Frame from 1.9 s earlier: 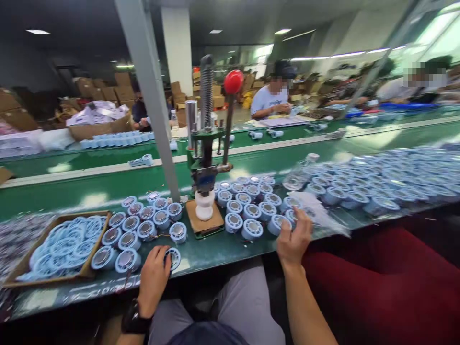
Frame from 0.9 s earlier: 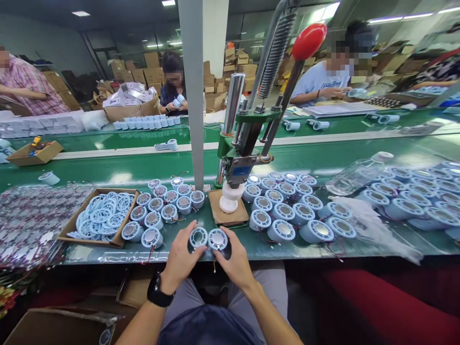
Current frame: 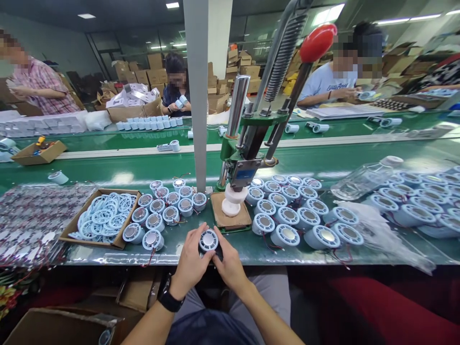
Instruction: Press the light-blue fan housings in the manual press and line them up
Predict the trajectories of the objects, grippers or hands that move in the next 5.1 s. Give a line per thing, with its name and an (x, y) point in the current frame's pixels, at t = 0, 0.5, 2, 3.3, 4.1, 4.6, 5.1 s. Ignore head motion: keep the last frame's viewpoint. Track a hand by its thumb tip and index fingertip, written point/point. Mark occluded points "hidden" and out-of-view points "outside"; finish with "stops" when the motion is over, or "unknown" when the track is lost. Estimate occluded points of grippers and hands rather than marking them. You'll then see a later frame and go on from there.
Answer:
press lever with red knob: (318, 43) (318, 43) (383, 80) (315, 43) stops
light-blue fan housing: (208, 242) (209, 240) (231, 203) (387, 255) hidden hidden hidden
light-blue fan housing: hidden hidden hidden (198, 222) (200, 228) (210, 240) (217, 245)
light-blue slotted ring cover: hidden hidden hidden hidden hidden (166, 238) (189, 244)
left hand: (208, 250)/(207, 224) (210, 248)/(206, 228) (232, 220)/(225, 196) (117, 204)/(118, 204) (91, 217)/(105, 208) (159, 230)/(163, 224) (187, 254)/(193, 231)
right hand: (213, 250)/(212, 227) (314, 63)/(305, 36) (385, 69)/(371, 44) (373, 245)/(396, 245) (194, 236)/(189, 225) (208, 249)/(202, 236) (216, 253)/(209, 242)

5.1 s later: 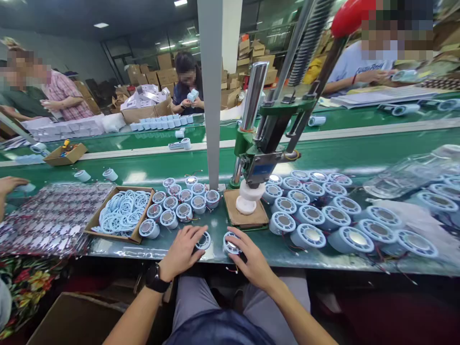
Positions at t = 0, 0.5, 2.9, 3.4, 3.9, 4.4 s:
light-blue fan housing: (231, 243) (222, 243) (246, 199) (283, 217) (380, 180) hidden
light-blue fan housing: (212, 198) (212, 198) (212, 198) (212, 198) (212, 198) (217, 225)
light-blue slotted ring cover: (203, 241) (221, 240) hidden hidden hidden hidden
left hand: (201, 251)/(207, 228) (220, 251)/(222, 222) (139, 202)/(138, 196) unknown
right hand: (232, 252)/(224, 240) (226, 248)/(224, 227) (258, 197)/(281, 177) (290, 212)/(299, 197) (375, 177)/(369, 173) (216, 232)/(209, 222)

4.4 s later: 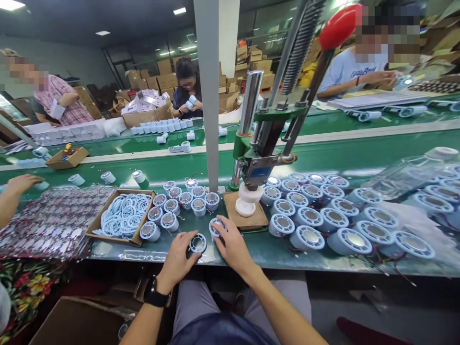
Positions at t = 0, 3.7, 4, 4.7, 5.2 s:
light-blue fan housing: (216, 227) (351, 178) hidden hidden hidden
light-blue fan housing: hidden (201, 223) (201, 223) (205, 238) (210, 241)
light-blue slotted ring cover: hidden (187, 242) (188, 240) (202, 235) (210, 238)
left hand: (195, 252)/(197, 232) (181, 244)/(186, 244) (190, 249)/(189, 242) (203, 246)/(194, 219) (211, 247)/(203, 222)
right hand: (216, 235)/(209, 224) (339, 175)/(342, 176) (352, 170)/(348, 175) (209, 244)/(206, 223) (210, 245)/(215, 225)

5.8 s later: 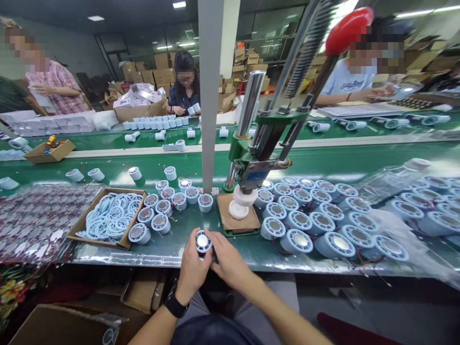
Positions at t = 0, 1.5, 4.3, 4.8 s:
press lever with red knob: (349, 31) (361, 292) (348, 29) (348, 29)
light-blue fan housing: (203, 243) (232, 203) hidden hidden
left hand: (205, 250)/(199, 231) (210, 209)/(211, 202) unknown
right hand: (210, 255)/(202, 234) (359, 303)/(336, 288) unknown

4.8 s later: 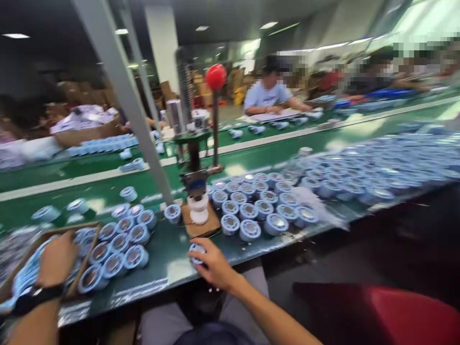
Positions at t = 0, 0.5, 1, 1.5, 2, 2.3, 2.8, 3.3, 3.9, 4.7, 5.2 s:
light-blue fan housing: (196, 253) (200, 258) (204, 257) (185, 258) (184, 256) (191, 218) (194, 214) (194, 214) (196, 221) hidden hidden
light-blue fan housing: hidden hidden hidden hidden hidden hidden hidden hidden (168, 254) (175, 272) (205, 254)
light-blue slotted ring cover: hidden hidden (179, 262) (187, 256) (186, 254) (193, 216) hidden hidden hidden hidden hidden
light-blue slotted ring cover: hidden hidden hidden hidden hidden hidden hidden hidden hidden (109, 268) (177, 266)
right hand: (194, 266)/(185, 258) (198, 263)/(192, 257) (204, 265)/(199, 253) (189, 264)/(190, 241) (200, 246)/(189, 232) (207, 73)/(201, 63) unknown

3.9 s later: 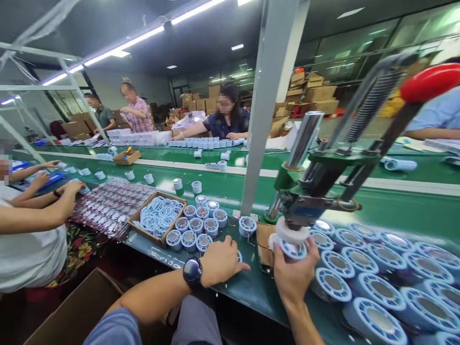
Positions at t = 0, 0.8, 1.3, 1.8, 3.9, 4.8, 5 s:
light-blue fan housing: (236, 257) (240, 280) (282, 290) (255, 278) (292, 240) hidden hidden
light-blue fan housing: hidden (240, 233) (240, 233) (240, 233) (240, 233) (227, 233) (240, 235)
light-blue fan housing: hidden hidden hidden hidden hidden (226, 268) (229, 257)
light-blue slotted ring cover: hidden (193, 236) (241, 275) (255, 275) hidden hidden hidden
left hand: (243, 265)/(233, 252) (192, 229)/(195, 224) (239, 281)/(241, 260) (251, 285)/(257, 252) unknown
right hand: (272, 243)/(302, 235) (238, 287)/(230, 273) (276, 298)/(276, 277) (256, 291)/(268, 259) (336, 221)/(376, 201) (229, 236)/(216, 226) (242, 239)/(231, 225)

